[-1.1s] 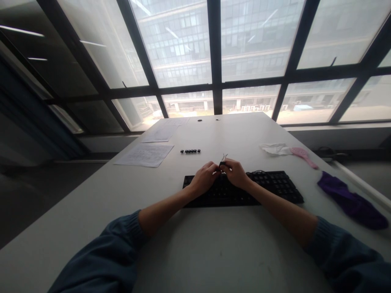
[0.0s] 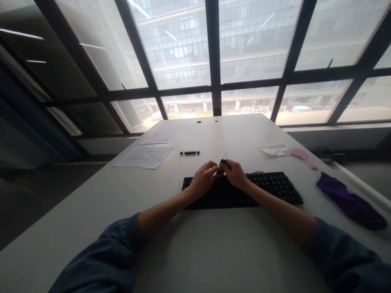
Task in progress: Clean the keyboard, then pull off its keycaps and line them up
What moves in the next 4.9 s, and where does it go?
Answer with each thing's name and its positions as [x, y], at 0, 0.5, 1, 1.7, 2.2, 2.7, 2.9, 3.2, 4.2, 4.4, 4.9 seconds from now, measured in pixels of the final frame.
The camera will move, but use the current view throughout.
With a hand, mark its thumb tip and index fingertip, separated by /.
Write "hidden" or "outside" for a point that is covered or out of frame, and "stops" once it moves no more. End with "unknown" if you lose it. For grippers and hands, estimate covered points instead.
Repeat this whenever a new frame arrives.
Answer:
black keycap: [219, 173] [206, 155] [202, 151] stops
left hand: [217, 175]/[222, 172] [206, 157]/[207, 152] [202, 153]/[204, 149] [201, 152]/[202, 148] [199, 152]/[200, 146] [197, 152]/[198, 146] [197, 153]/[199, 146] [199, 148]/[199, 141] [221, 172]/[222, 175] [221, 172]/[222, 175] [224, 178]/[222, 178]

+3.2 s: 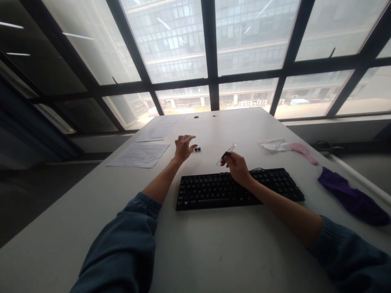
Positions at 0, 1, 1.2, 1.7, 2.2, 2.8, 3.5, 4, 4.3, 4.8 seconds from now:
black wire keycap puller: [227, 155] [224, 162] [222, 165] [222, 167] [225, 165] [227, 160] [231, 157] stops
black keycap: hidden hidden hidden hidden hidden [223, 170] [215, 156] [204, 147] stops
left hand: [196, 145]/[196, 138] [220, 170]/[221, 173] [220, 170]/[221, 173] [223, 176]/[221, 176] [223, 174]/[222, 175] [225, 173]/[225, 170] [216, 156]/[216, 153] [205, 147]/[205, 146] [204, 149]/[205, 146] [203, 149]/[205, 144]
right hand: [224, 156]/[223, 161] [223, 164]/[226, 171] [221, 167]/[226, 173] [222, 169]/[224, 174] [225, 167]/[224, 171] [226, 162]/[226, 167] [228, 158]/[227, 162] stops

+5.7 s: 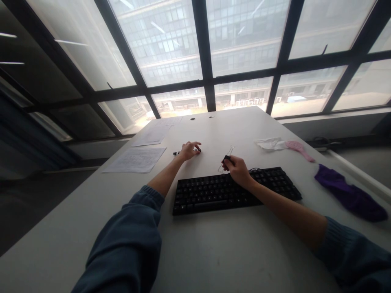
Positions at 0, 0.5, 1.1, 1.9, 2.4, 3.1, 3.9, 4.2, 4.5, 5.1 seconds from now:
left hand: [199, 152]/[201, 145] [199, 152]/[201, 145] [199, 153]/[201, 145] [197, 151]/[199, 145] [198, 153]/[200, 145] [214, 165]/[220, 163] [225, 176]/[224, 176] [224, 173]/[225, 173] [224, 173]/[226, 171] [221, 174]/[224, 168]
right hand: [223, 159]/[223, 164] [223, 159]/[223, 164] [223, 160]/[223, 164] [223, 160]/[222, 165] [223, 160]/[222, 165] [226, 162]/[225, 166] [225, 167]/[225, 172] [227, 163]/[226, 168] stops

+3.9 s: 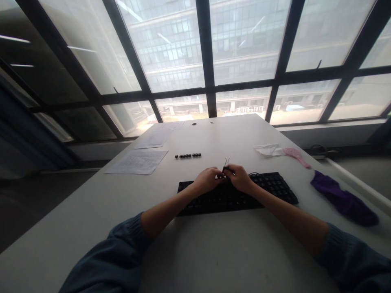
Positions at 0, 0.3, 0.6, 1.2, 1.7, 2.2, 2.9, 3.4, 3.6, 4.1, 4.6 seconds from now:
black wire keycap puller: [225, 168] [229, 165] [229, 165] [228, 165] [231, 162] [231, 162] [231, 163] [231, 162] [233, 161] [231, 165] [231, 168]
black keycap: hidden hidden [224, 174] [224, 174] [223, 170] [204, 151] stops
left hand: [225, 180]/[224, 179] [224, 176]/[225, 176] [224, 176]/[226, 174] [221, 177]/[224, 171] [222, 172]/[223, 168] [204, 154]/[205, 153] [203, 156]/[204, 151] [203, 155]/[203, 149] [200, 144]/[201, 141] [224, 169]/[229, 169] [230, 180]/[231, 178]
right hand: [225, 171]/[225, 176] [227, 167]/[226, 172] [227, 167]/[226, 171] [227, 167]/[227, 172] [229, 163]/[228, 168] [228, 163]/[228, 169] [228, 163]/[228, 169] [229, 163]/[228, 168] [230, 162]/[228, 166] [232, 167]/[233, 173] [231, 170]/[233, 175]

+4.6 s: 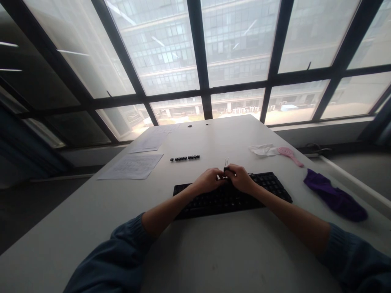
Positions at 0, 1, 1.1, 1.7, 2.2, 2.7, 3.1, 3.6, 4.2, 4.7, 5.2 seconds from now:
black wire keycap puller: [226, 170] [231, 165] [231, 166] [232, 163] [233, 162] [236, 160] [235, 161] [235, 160] [236, 160] [231, 166] [230, 169]
black keycap: hidden [225, 175] [225, 176] [227, 174] [211, 156] [202, 151] [203, 154] stops
left hand: [225, 181]/[226, 180] [226, 177]/[227, 176] [226, 177]/[228, 175] [227, 178]/[230, 175] [213, 158]/[213, 155] [202, 152]/[204, 147] [203, 155]/[205, 150] [202, 157]/[205, 151] [205, 150]/[207, 146] [223, 172]/[229, 173] [227, 179]/[230, 180]
right hand: [226, 172]/[228, 177] [229, 167]/[229, 172] [229, 167]/[229, 173] [230, 165]/[231, 171] [230, 163]/[230, 169] [232, 160]/[232, 167] [232, 160]/[232, 167] [232, 161]/[232, 167] [234, 161]/[231, 165] [231, 168]/[232, 174] [230, 171]/[232, 177]

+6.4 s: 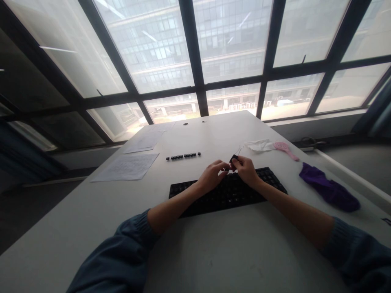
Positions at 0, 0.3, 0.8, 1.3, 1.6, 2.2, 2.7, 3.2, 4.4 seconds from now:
black wire keycap puller: [234, 158] [234, 157] [234, 158] [234, 158] [233, 158] [234, 158] [229, 164] [231, 165] [239, 157]
black keycap: [228, 169] [228, 167] [207, 146] [204, 151] stops
left hand: [227, 172]/[231, 168] [228, 170]/[230, 168] [207, 147]/[208, 145] [202, 153]/[205, 148] [202, 155]/[205, 149] [202, 153]/[204, 146] [220, 163]/[223, 162] [228, 174]/[230, 176] [233, 171]/[236, 167]
right hand: [232, 159]/[231, 165] [232, 158]/[231, 165] [231, 158]/[231, 165] [231, 158]/[230, 165] [231, 159]/[230, 165] [231, 159]/[230, 165] [230, 165]/[232, 171] [231, 167]/[234, 173] [236, 158]/[236, 164]

